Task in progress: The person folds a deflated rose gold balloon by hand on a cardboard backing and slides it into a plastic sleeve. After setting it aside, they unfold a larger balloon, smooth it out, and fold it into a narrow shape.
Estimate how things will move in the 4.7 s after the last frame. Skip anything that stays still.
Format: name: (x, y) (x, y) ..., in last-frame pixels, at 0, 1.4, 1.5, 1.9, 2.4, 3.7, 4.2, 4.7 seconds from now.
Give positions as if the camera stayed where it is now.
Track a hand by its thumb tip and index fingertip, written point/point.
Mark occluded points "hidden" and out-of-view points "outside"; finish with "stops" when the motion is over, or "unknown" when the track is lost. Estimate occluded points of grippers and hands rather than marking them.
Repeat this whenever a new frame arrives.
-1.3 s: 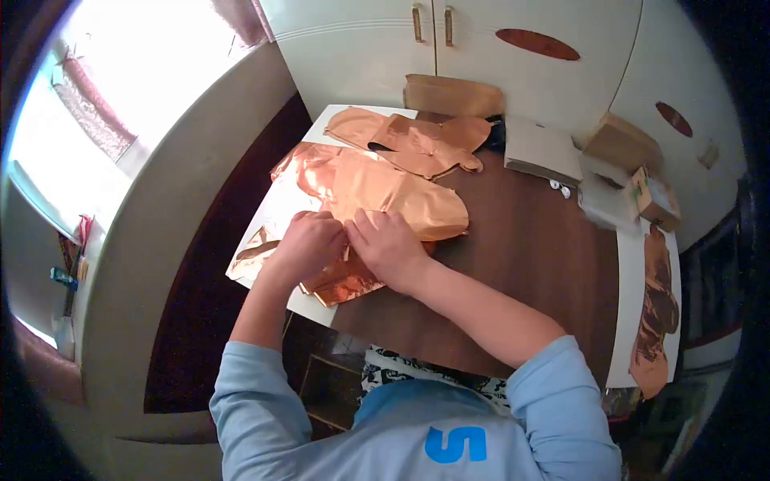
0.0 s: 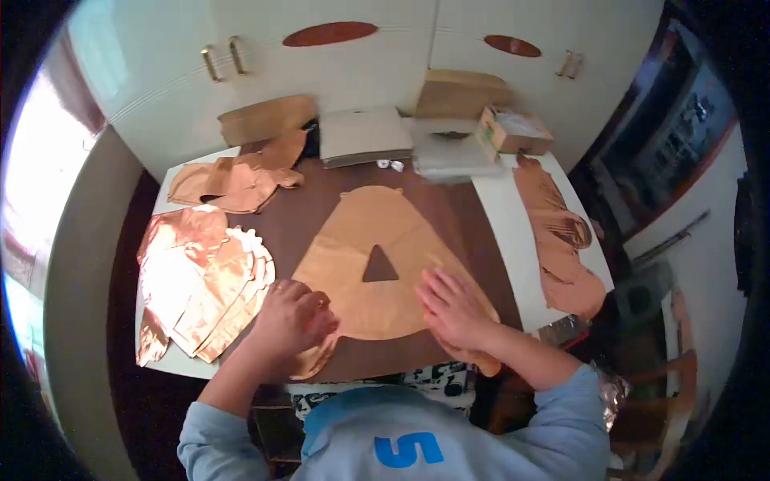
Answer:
rose gold letter A foil balloon: (379, 240) (310, 287) stops
wide rose gold foil balloon: (556, 238) (543, 225) (542, 219) (564, 230) (683, 312) (369, 274) (374, 280) (363, 275)
left hand: (325, 324)/(322, 302) (500, 235)/(502, 226) (515, 236)/(517, 224) (538, 237)/(530, 208) (544, 248)/(533, 205) (359, 364)/(344, 347) (332, 349)/(318, 314) (267, 235)/(261, 233)
right hand: (426, 311)/(420, 287) (536, 194)/(540, 196) (537, 196)/(540, 198) (579, 196)/(574, 201) (718, 270)/(718, 271) (367, 180)/(377, 182) (370, 238)/(367, 216) (368, 243)/(368, 217)

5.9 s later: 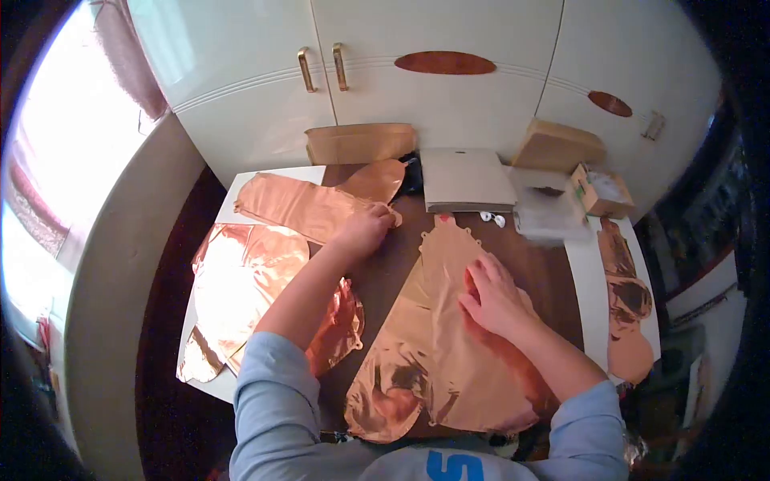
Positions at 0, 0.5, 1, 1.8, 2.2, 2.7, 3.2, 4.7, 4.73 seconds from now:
narrow rose gold foil balloon with rounded flap: (322, 207) (321, 206) (324, 204) (322, 202) (318, 201) (323, 201) (207, 137) (488, 344) (489, 344)
left hand: (388, 230)/(393, 218) (380, 212)/(381, 210) (383, 206)/(374, 210) (368, 202)/(366, 197) (362, 199)/(356, 201) (351, 191)/(345, 190) (166, 108)/(168, 109) (443, 403)/(447, 363) (442, 403)/(446, 363)
right hand: (463, 296)/(469, 267) (462, 291)/(469, 266) (398, 223)/(395, 219) (381, 204)/(388, 203) (371, 215)/(371, 209) (363, 209)/(370, 192) (359, 223)/(373, 186) (511, 425)/(510, 417) (510, 427)/(509, 419)

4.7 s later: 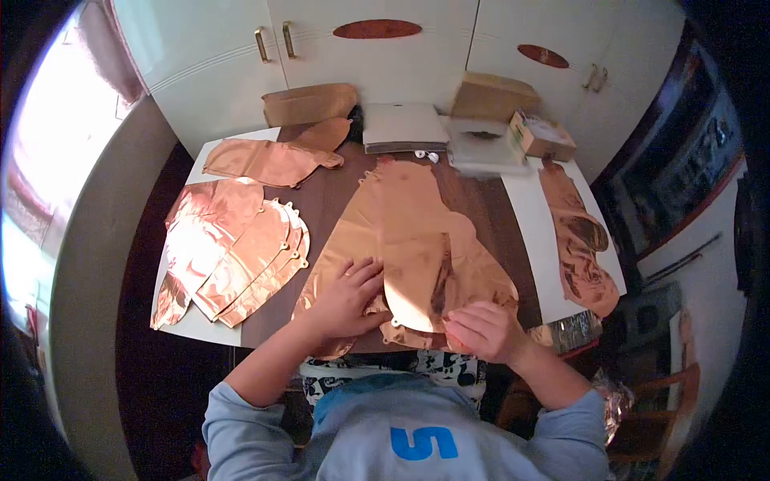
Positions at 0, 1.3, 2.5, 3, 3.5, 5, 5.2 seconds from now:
wide rose gold foil balloon: (484, 274) (484, 274) (484, 274) (484, 274) (484, 274) (471, 304) (472, 305)
narrow rose gold foil balloon with rounded flap: (419, 247) (410, 253) (414, 261) (412, 265) stops
left hand: (386, 316)/(384, 274) (379, 287)/(376, 261) (402, 271)/(399, 235) (401, 272)/(398, 238) (402, 273)/(400, 235) (404, 282)/(413, 256) (403, 283)/(413, 254)
right hand: (457, 337)/(451, 324) (446, 346)/(439, 336) (453, 226)/(459, 220) (444, 228)/(441, 207) (430, 249)/(425, 221) (481, 340)/(470, 358) (483, 335)/(478, 355)

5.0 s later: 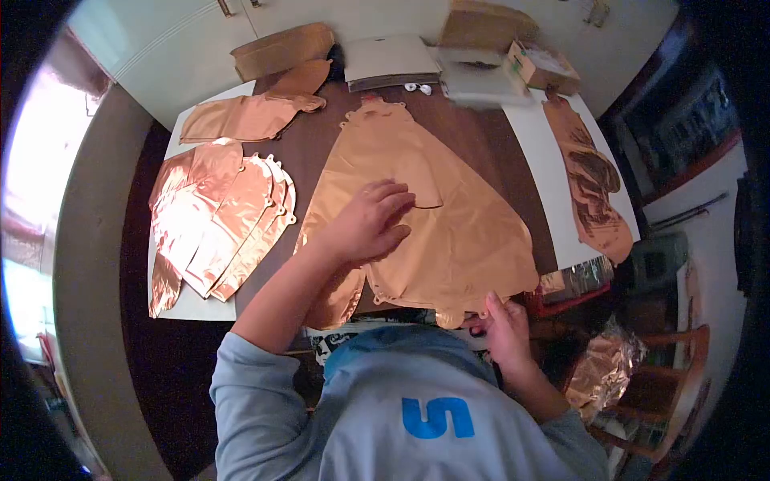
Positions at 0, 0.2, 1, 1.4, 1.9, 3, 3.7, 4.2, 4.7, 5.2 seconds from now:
wide rose gold foil balloon: (481, 253) (482, 253) (488, 246) (492, 245) (493, 241) (484, 255) stops
left hand: (403, 228)/(410, 198) (402, 230)/(410, 197) (402, 230)/(411, 197) (424, 239)/(433, 201) (423, 234)/(425, 194) (421, 227)/(420, 191) (364, 242)/(361, 201) (366, 248)/(363, 195) (382, 240)/(364, 190) (382, 241)/(364, 192)
right hand: (493, 290)/(481, 310) (495, 284)/(490, 306) (486, 286)/(478, 294) (496, 280)/(488, 283) (499, 272)/(498, 271) (425, 168)/(429, 164) (431, 182)/(422, 157) stops

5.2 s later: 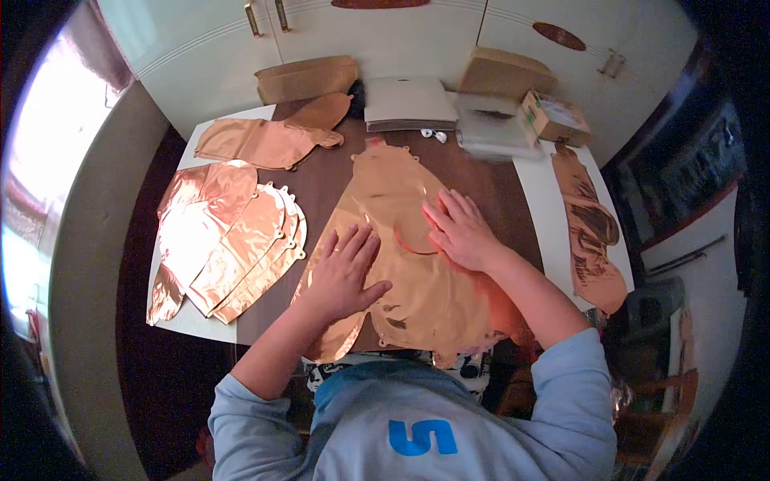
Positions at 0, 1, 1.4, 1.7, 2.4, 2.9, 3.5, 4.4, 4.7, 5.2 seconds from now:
wide rose gold foil balloon: (479, 303) (479, 303) (479, 303) (479, 303) (479, 303) (479, 303) (479, 303) (444, 307) (445, 323) (445, 322)
narrow rose gold foil balloon with rounded flap: (403, 259) (403, 259) (410, 258) (414, 257) (420, 264) (439, 262) stops
left hand: (386, 286)/(374, 236) (384, 274)/(371, 231) (435, 234)/(443, 208) (427, 225)/(435, 194) (409, 273)/(422, 249) (410, 285)/(422, 250) (414, 285)/(424, 249) (423, 281)/(428, 246) stops
right hand: (433, 234)/(429, 202) (433, 231)/(427, 202) (434, 232)/(432, 203) (434, 240)/(433, 203) (433, 260)/(429, 200) (442, 267)/(433, 195) (492, 352)/(471, 361) (440, 356)/(441, 340) (485, 319)/(486, 295) (459, 320)/(462, 284)

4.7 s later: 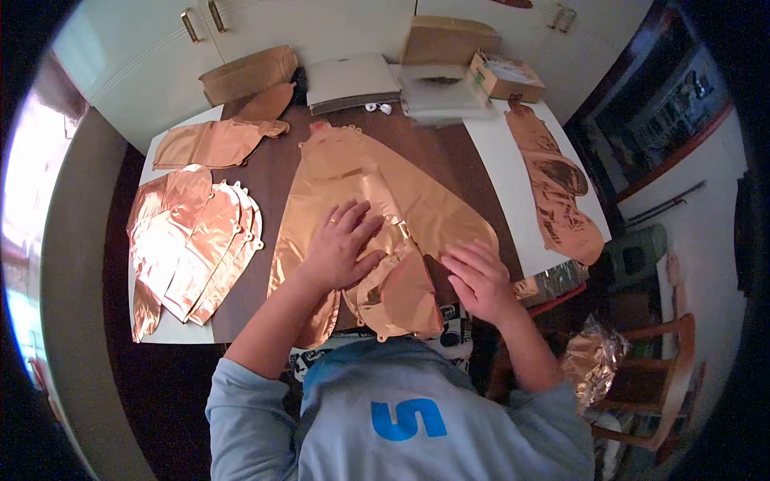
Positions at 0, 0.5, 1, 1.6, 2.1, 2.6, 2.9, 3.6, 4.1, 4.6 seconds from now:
left hand: (378, 253)/(379, 216) (377, 253)/(379, 216) (379, 252)/(378, 216) (378, 252)/(379, 216) (389, 249)/(381, 218) (414, 245)/(386, 220) (412, 247)/(383, 219) (415, 246)/(385, 219) (409, 253)/(385, 208) (402, 257)/(383, 211)
right hand: (449, 284)/(446, 258) (424, 288)/(420, 251) (418, 290)/(415, 250) (424, 286)/(417, 255) (422, 286)/(416, 256) (423, 293)/(415, 257) (432, 324)/(423, 285) (440, 320)/(426, 301) (452, 242)/(468, 222) (467, 257)/(488, 240)

